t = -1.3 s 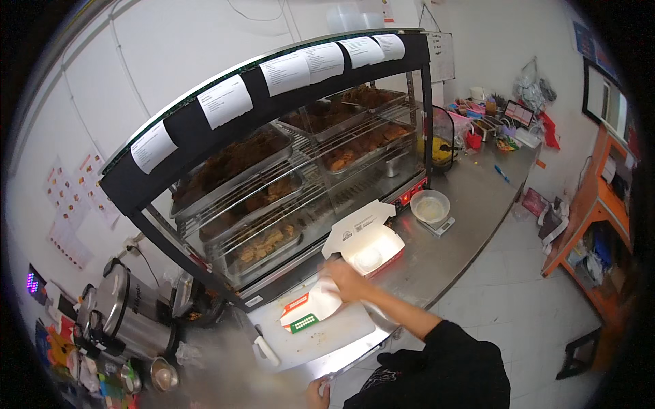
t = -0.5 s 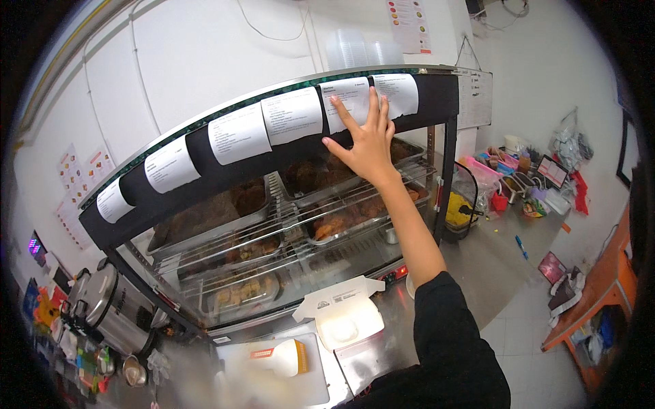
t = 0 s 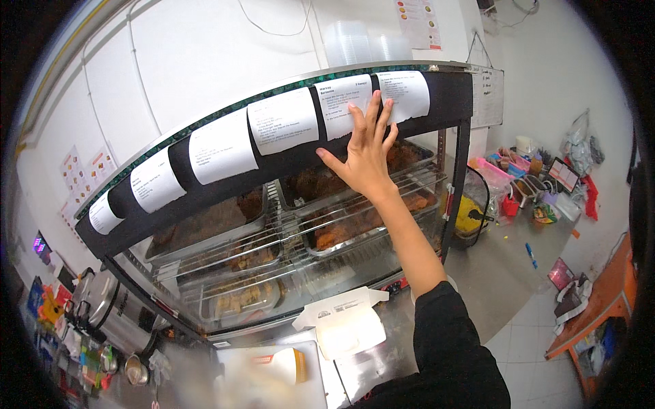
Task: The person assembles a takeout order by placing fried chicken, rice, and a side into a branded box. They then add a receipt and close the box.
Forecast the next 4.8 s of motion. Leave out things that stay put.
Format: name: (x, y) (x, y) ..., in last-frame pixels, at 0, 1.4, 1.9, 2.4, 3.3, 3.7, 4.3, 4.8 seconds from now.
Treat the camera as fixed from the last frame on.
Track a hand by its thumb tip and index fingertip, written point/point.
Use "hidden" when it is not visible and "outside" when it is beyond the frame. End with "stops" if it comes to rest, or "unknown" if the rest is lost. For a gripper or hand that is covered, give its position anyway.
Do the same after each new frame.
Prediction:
left hand: (264, 406)/(258, 399) outside outside/(261, 408) (240, 194)/(215, 156) (254, 206)/(242, 173) (253, 203)/(242, 173) (243, 203)/(237, 173) (235, 205)/(231, 174)
right hand: (319, 153)/(351, 104) (315, 155)/(354, 116) (314, 132)/(357, 108) (316, 135)/(352, 109) (323, 137)/(358, 111) unknown

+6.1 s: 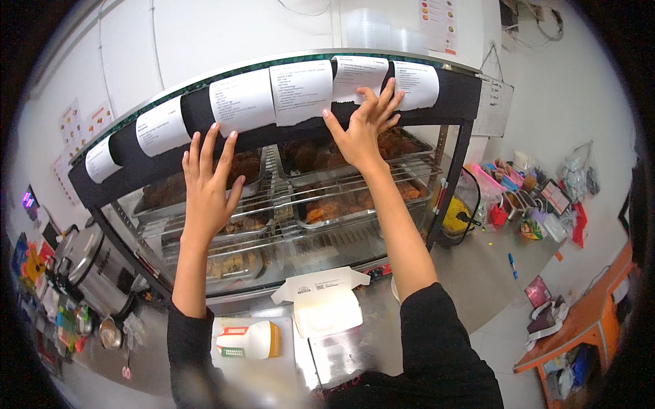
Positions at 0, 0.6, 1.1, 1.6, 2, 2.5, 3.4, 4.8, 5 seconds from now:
left hand: (234, 175)/(235, 135) (368, 319)/(374, 311) (365, 322)/(369, 317) (311, 347)/(315, 344) (167, 317)/(167, 312) (130, 327)/(123, 319) (185, 352)/(183, 350) (204, 357)/(194, 352) (198, 362)/(187, 354)
right hand: (323, 116)/(362, 89) outside outside outside (109, 404)/(113, 407) (132, 364)/(130, 359) (202, 324)/(183, 318) (399, 339)/(409, 332) (399, 328)/(407, 322)

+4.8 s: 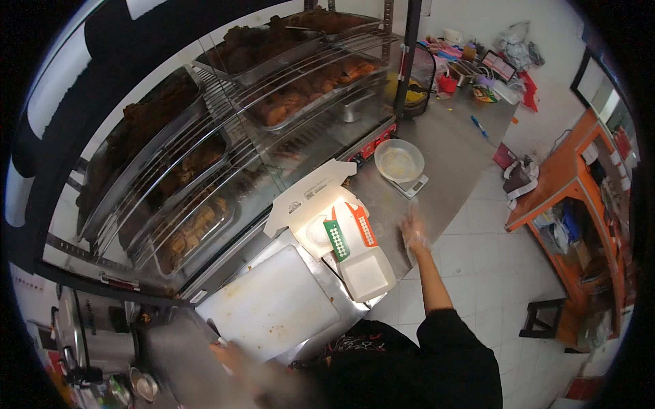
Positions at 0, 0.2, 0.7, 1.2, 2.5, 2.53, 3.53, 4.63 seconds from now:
handful of small golden fried pieces: hidden hidden hidden hidden (187, 241) (185, 243) (238, 265) (465, 190)
sliding glass door with red handle: (169, 184) (169, 184) (134, 220) (218, 137) (275, 118) stops
left hand: (230, 343)/(218, 344) (228, 351)/(214, 351) (142, 273)/(121, 286) (220, 280)/(191, 256) (238, 354)/(236, 347) (239, 354)/(237, 347) (269, 332)/(270, 329) (398, 210)/(401, 196)
right hand: (403, 220)/(409, 209) (397, 210)/(401, 201) (405, 196)/(402, 185) (206, 296)/(194, 271) (185, 243)/(186, 234) (185, 245)/(185, 234) (215, 263)/(214, 266) (475, 177)/(463, 176)

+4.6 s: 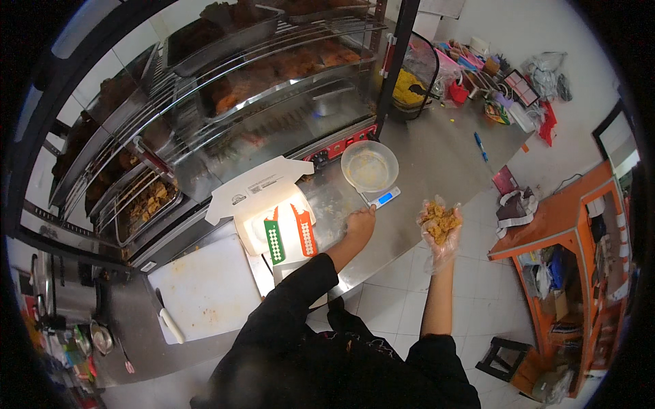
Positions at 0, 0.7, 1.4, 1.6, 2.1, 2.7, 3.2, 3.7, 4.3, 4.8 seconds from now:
handful of small golden fried pieces: (440, 221) (428, 227) (429, 220) (429, 220) (429, 221) (421, 225) (414, 233) (407, 201) (387, 180) (369, 162)
left hand: (366, 220)/(373, 206) (366, 218)/(371, 208) (365, 215)/(370, 207) (365, 215)/(370, 207) (370, 249)/(376, 231) (306, 287)/(305, 288) (293, 291)/(292, 290) (288, 294)/(286, 294) (246, 314)/(246, 311) (232, 315)/(233, 311)
right hand: (457, 209)/(442, 204) (447, 213)/(430, 210) (446, 205)/(427, 201) (446, 206)/(427, 201) (447, 207)/(427, 203) (440, 211)/(420, 204) (431, 219)/(412, 213) (417, 184)/(405, 184) (339, 136)/(335, 131) (359, 182)/(370, 177)

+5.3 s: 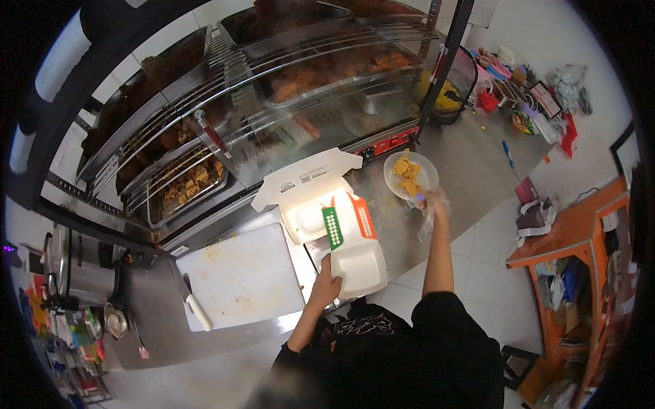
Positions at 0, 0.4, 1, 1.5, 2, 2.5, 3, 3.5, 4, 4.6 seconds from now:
small white clamshell box with green and orange sides: (353, 245) (335, 222) (364, 237) (384, 232) stops
clear round plastic bowl: (410, 176) (377, 210) (418, 173) (413, 170) stops
handful of small golden fried pieces: (407, 175) (371, 215) (369, 259) (368, 248) stops
white paper order receipt: hidden hidden hidden hidden hidden hidden hidden hidden (157, 118) (181, 146)
sliding glass door with red handle: (287, 92) (287, 92) (287, 92) (287, 92) (282, 79) (250, 95) (144, 156) stops
sliding glass door with red handle: (348, 72) (348, 72) (348, 72) (348, 72) (348, 72) (348, 72) (348, 72) (348, 72) (346, 73) (253, 98)
left hand: (335, 278)/(327, 254) (342, 244)/(327, 239) (348, 256)/(346, 248) (292, 264)/(291, 256) (189, 337)/(186, 334) (178, 312)/(176, 308) (178, 316)/(178, 313) (37, 218)/(25, 220) (162, 150)/(151, 132) (203, 178)/(169, 158)
right hand: (422, 188)/(425, 186) (402, 234)/(411, 209) (426, 194)/(432, 193) (414, 174)/(423, 170) (174, 164)/(174, 138) (179, 165)/(199, 143) (130, 243)/(124, 213) (173, 254)/(167, 238) (434, 65)/(453, 62) (379, 42)/(374, 30)

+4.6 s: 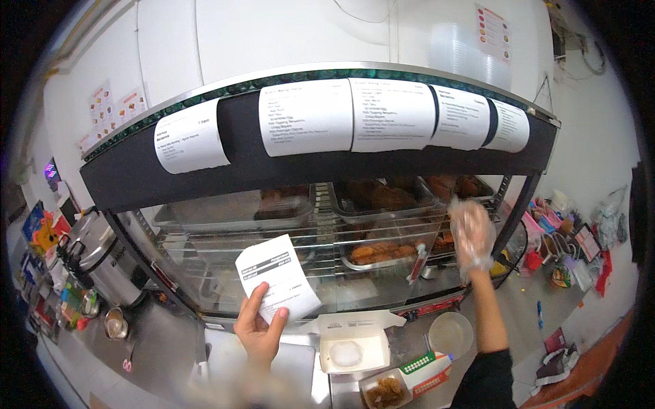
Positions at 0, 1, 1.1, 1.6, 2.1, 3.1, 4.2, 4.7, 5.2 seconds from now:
white paper order receipt: (277, 279) (223, 353) (224, 360) (247, 370) (247, 377) (356, 380) hidden hidden hidden
large piece of fried chicken: hidden hidden hidden (377, 329) (370, 347) (370, 347) hidden hidden hidden
sliding glass door with red handle: (343, 251) (286, 255) (286, 255) (286, 255) (295, 257) (425, 235) hidden hidden hidden
left hand: (285, 311)/(264, 284) (230, 377)/(218, 360) (230, 381)/(219, 364) (244, 389)/(235, 374) (253, 391)/(237, 377) (356, 377)/(347, 371) (141, 401)/(136, 398) (83, 341)/(82, 338) (64, 233)/(65, 231)
right hand: (458, 229)/(457, 215) (390, 137)/(391, 131) (401, 140)/(402, 134) (397, 336)/(404, 329) (373, 287)/(384, 268) (495, 240)/(505, 237) (126, 368)/(129, 346) (67, 298)/(69, 295) (62, 233)/(63, 230)

